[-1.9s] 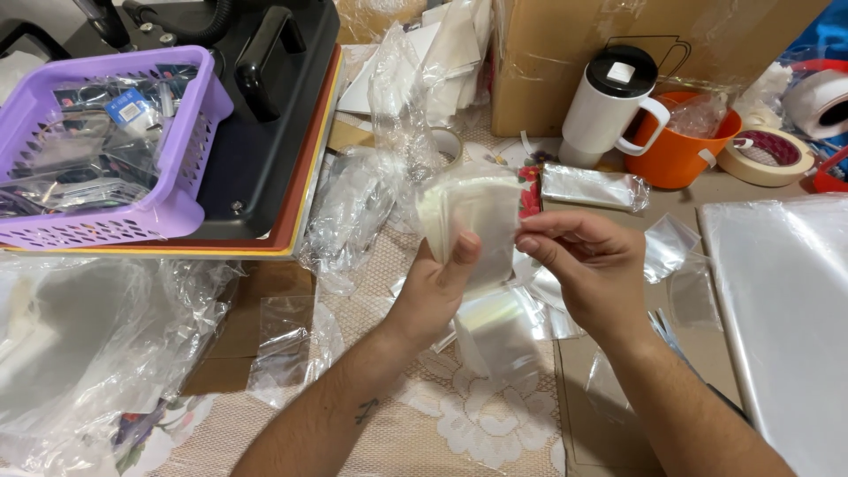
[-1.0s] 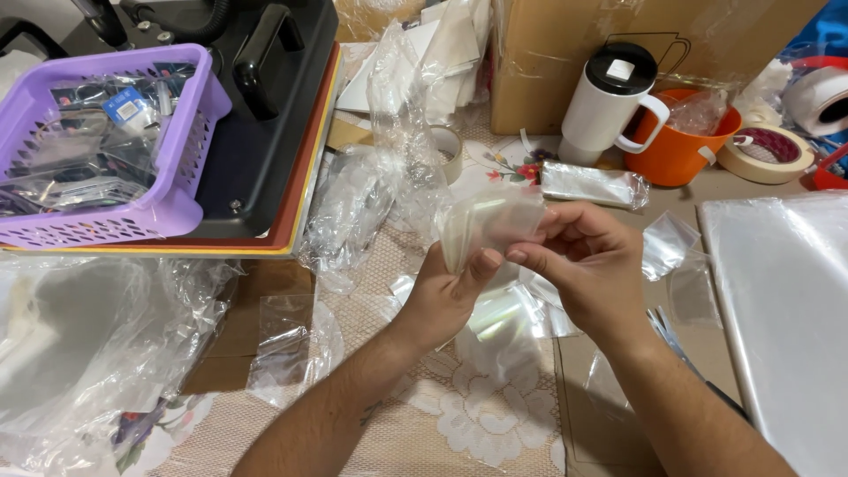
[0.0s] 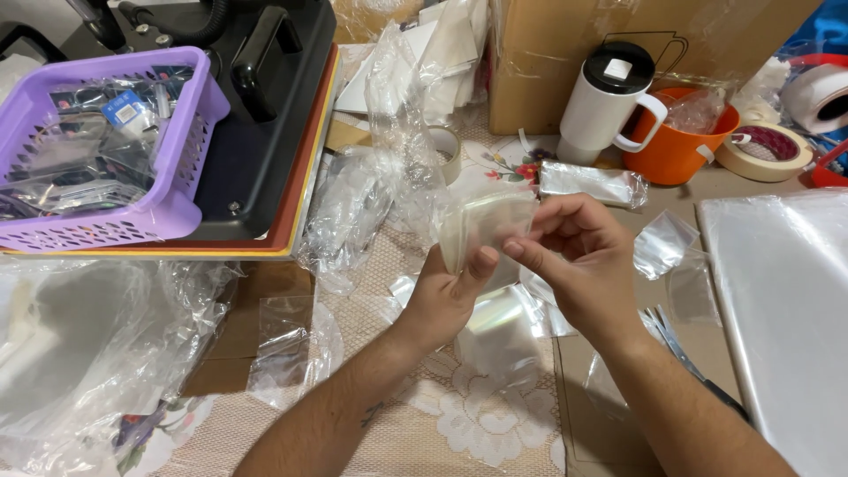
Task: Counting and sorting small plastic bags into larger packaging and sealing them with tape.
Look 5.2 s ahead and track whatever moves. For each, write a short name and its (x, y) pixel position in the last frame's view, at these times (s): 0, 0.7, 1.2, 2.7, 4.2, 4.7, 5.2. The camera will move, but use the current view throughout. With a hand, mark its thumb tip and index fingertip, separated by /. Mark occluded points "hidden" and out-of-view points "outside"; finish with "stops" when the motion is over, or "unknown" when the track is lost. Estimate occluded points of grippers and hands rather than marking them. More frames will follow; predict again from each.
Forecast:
stack of small clear plastic bags: (493, 265) (462, 257) (487, 264) (496, 323) (449, 331) (480, 374) (507, 375)
left hand: (491, 249)/(517, 241) (442, 213)/(446, 193) (488, 252)/(510, 259) (468, 222)/(503, 255) (446, 282)/(469, 270) (451, 324)/(473, 298) (500, 440)/(501, 332)
right hand: (498, 245)/(526, 216) (534, 240)/(507, 240) (498, 252)/(521, 223) (493, 288)/(489, 274) (445, 335)/(456, 352) (470, 353)/(471, 368) (506, 354)/(502, 349)

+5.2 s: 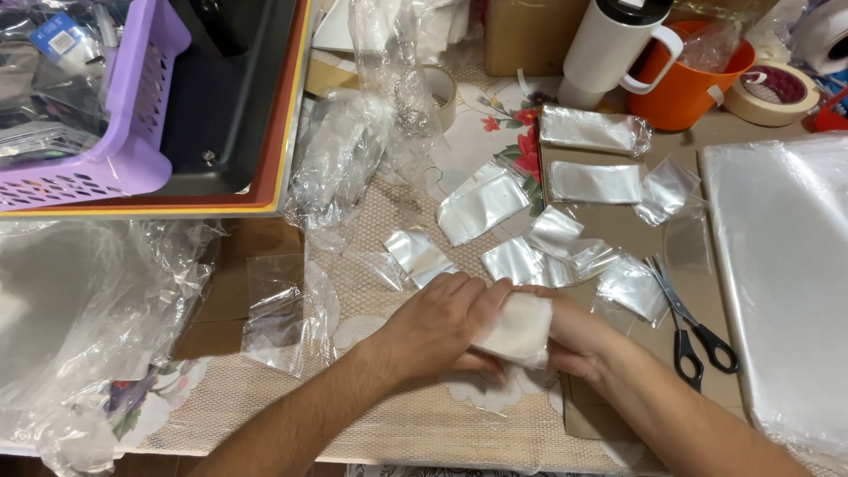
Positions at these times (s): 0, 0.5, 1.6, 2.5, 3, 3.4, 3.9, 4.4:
stack of small clear plastic bags: (510, 327) (492, 313) (494, 342) (470, 329) (511, 303) (514, 292) (510, 297) (501, 335)
larger clear plastic bag: (288, 314) (288, 314) (288, 314) (288, 314) (288, 314) (288, 314) (288, 314) (490, 241)
left hand: (505, 389)/(506, 286) (501, 391)/(481, 247) (465, 349)/(475, 324) (467, 341)/(473, 319) (405, 345)/(376, 316) (433, 379)/(406, 342) (365, 361)/(398, 329) (520, 266)/(552, 280)
right hand: (508, 307)/(504, 302) (498, 328)/(487, 306) (486, 370)/(496, 322) (485, 346)/(485, 324) (506, 306)/(499, 298) (509, 299)/(500, 300) (503, 303)/(492, 296) (492, 351)/(476, 333)

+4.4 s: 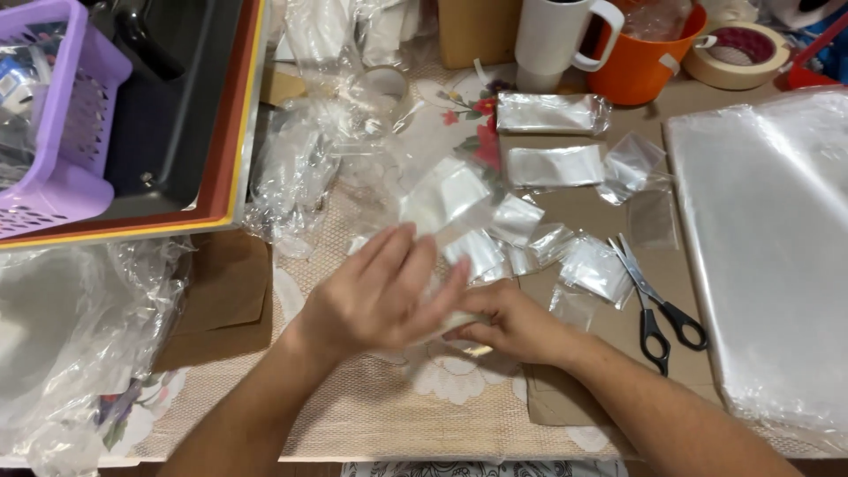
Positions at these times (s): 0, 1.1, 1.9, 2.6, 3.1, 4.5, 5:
stack of small clear plastic bags: (457, 325) (452, 293) (468, 274) (451, 289) (447, 319) (454, 352) (498, 328)
larger clear plastic bag: (424, 232) (435, 228) (440, 247) (439, 255) (435, 268) (435, 269) (456, 288)
left hand: (452, 254)/(467, 265) (435, 259)/(427, 259) (452, 266)/(455, 263) (446, 273)/(445, 247) (421, 280)/(441, 275) (364, 272)/(414, 225) (431, 319)/(459, 236)
right hand: (448, 341)/(433, 323) (484, 286)/(457, 281) (489, 266)/(474, 254) (476, 277)/(462, 266) (475, 301)/(458, 290) (503, 343)/(460, 323) (491, 322)/(480, 307)

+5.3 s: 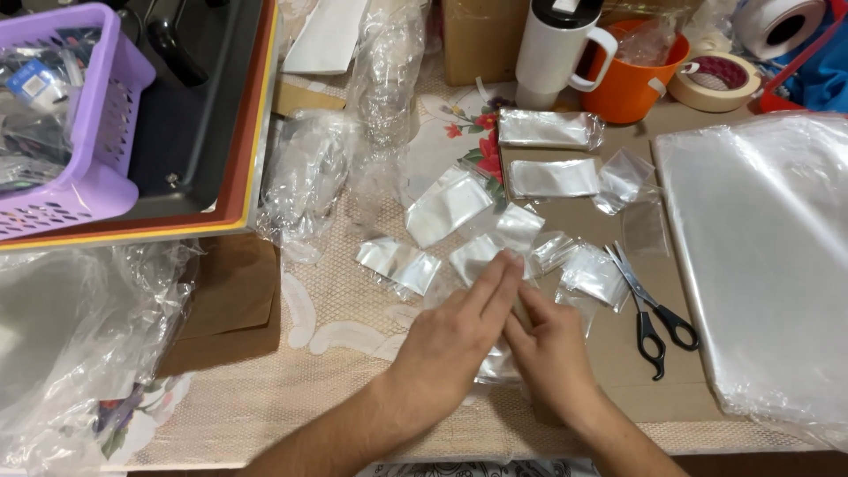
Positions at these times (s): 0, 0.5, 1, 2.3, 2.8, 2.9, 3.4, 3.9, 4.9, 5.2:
stack of small clear plastic bags: (501, 347) (494, 277) (504, 264) (458, 254) (460, 261) (483, 279) (478, 325) (458, 319) (489, 290) (485, 266)
larger clear plastic bag: (480, 298) (469, 279) (484, 273) (477, 265) (493, 289) (520, 303) (514, 334) (503, 329) (517, 314) (511, 291)
left hand: (459, 331)/(518, 262) (456, 344)/(530, 273) (480, 343)/(537, 281) (491, 349)/(559, 314) (554, 426)/(614, 369) (507, 406)/(504, 341) (438, 296)/(452, 284) (433, 294)/(448, 286) (467, 321)/(464, 306) (501, 359)/(496, 369)
right hand: (493, 310)/(486, 282) (491, 279)/(477, 269) (495, 268)/(491, 251) (505, 225)/(474, 228) (460, 242)/(444, 229) (478, 257)/(469, 254) (438, 282)/(459, 307) (466, 324)/(495, 330) (500, 300)/(494, 317) (496, 269)/(491, 279)

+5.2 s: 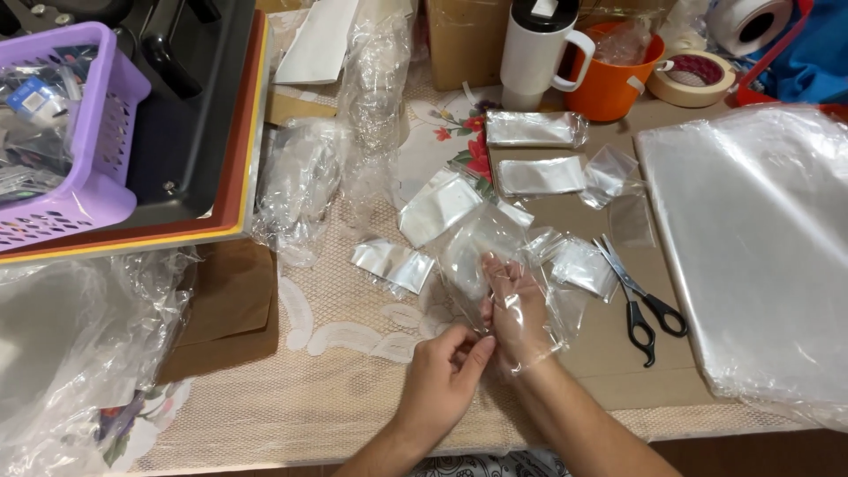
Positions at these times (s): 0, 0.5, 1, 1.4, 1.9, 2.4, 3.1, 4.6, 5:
stack of small clear plastic bags: (474, 258) (429, 258) (423, 243) (416, 251) (418, 252) (403, 260) (446, 311) (431, 308) (428, 302)
larger clear plastic bag: (501, 281) (437, 288) (432, 286) (427, 291) (415, 235) (391, 214) (453, 269) (425, 267) (433, 263)
left hand: (492, 346)/(489, 356) (442, 352)/(440, 364) (432, 370)/(418, 400) (414, 362)/(415, 372) (370, 221)/(364, 263) (224, 215)/(285, 133) (428, 272)/(430, 259) (353, 225)/(361, 222) (377, 256)/(379, 227)
right hand: (486, 261)/(482, 271) (428, 266)/(431, 278) (413, 260)/(418, 270) (424, 344)/(423, 308) (457, 247)/(467, 237) (424, 165)/(417, 148) (529, 245)/(488, 241) (476, 229)/(472, 215) (522, 248)/(511, 244)

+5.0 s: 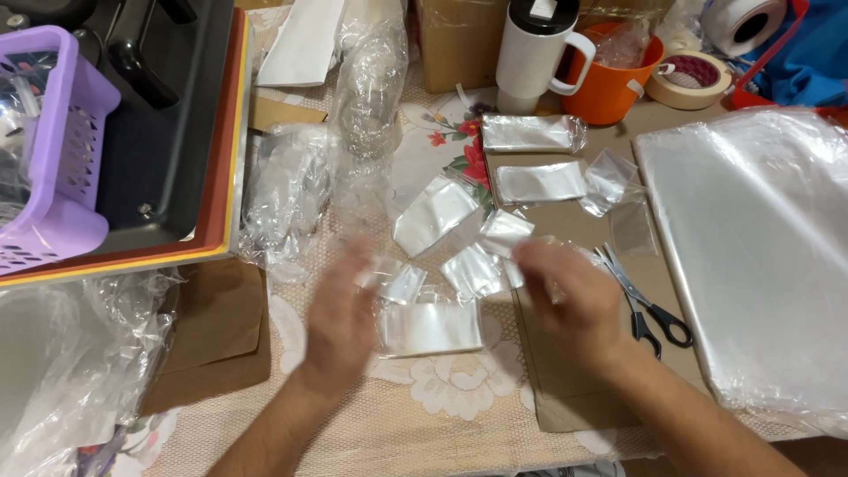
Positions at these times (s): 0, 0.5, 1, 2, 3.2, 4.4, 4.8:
roll of clear packing tape: (370, 133) (370, 133) (370, 133) (468, 195) (440, 324) (361, 351) (335, 360)
left hand: (375, 280)/(376, 249) (459, 362)/(449, 289) (375, 210)/(361, 167) (384, 203)/(384, 178) (399, 328)/(396, 338) (347, 349)/(347, 360) (335, 362)/(334, 362)
right hand: (526, 265)/(514, 262) (454, 342)/(442, 312) (403, 158)/(390, 130) (504, 236)/(500, 226) (444, 371)/(443, 358) (401, 397)/(403, 379) (379, 404)/(384, 386)

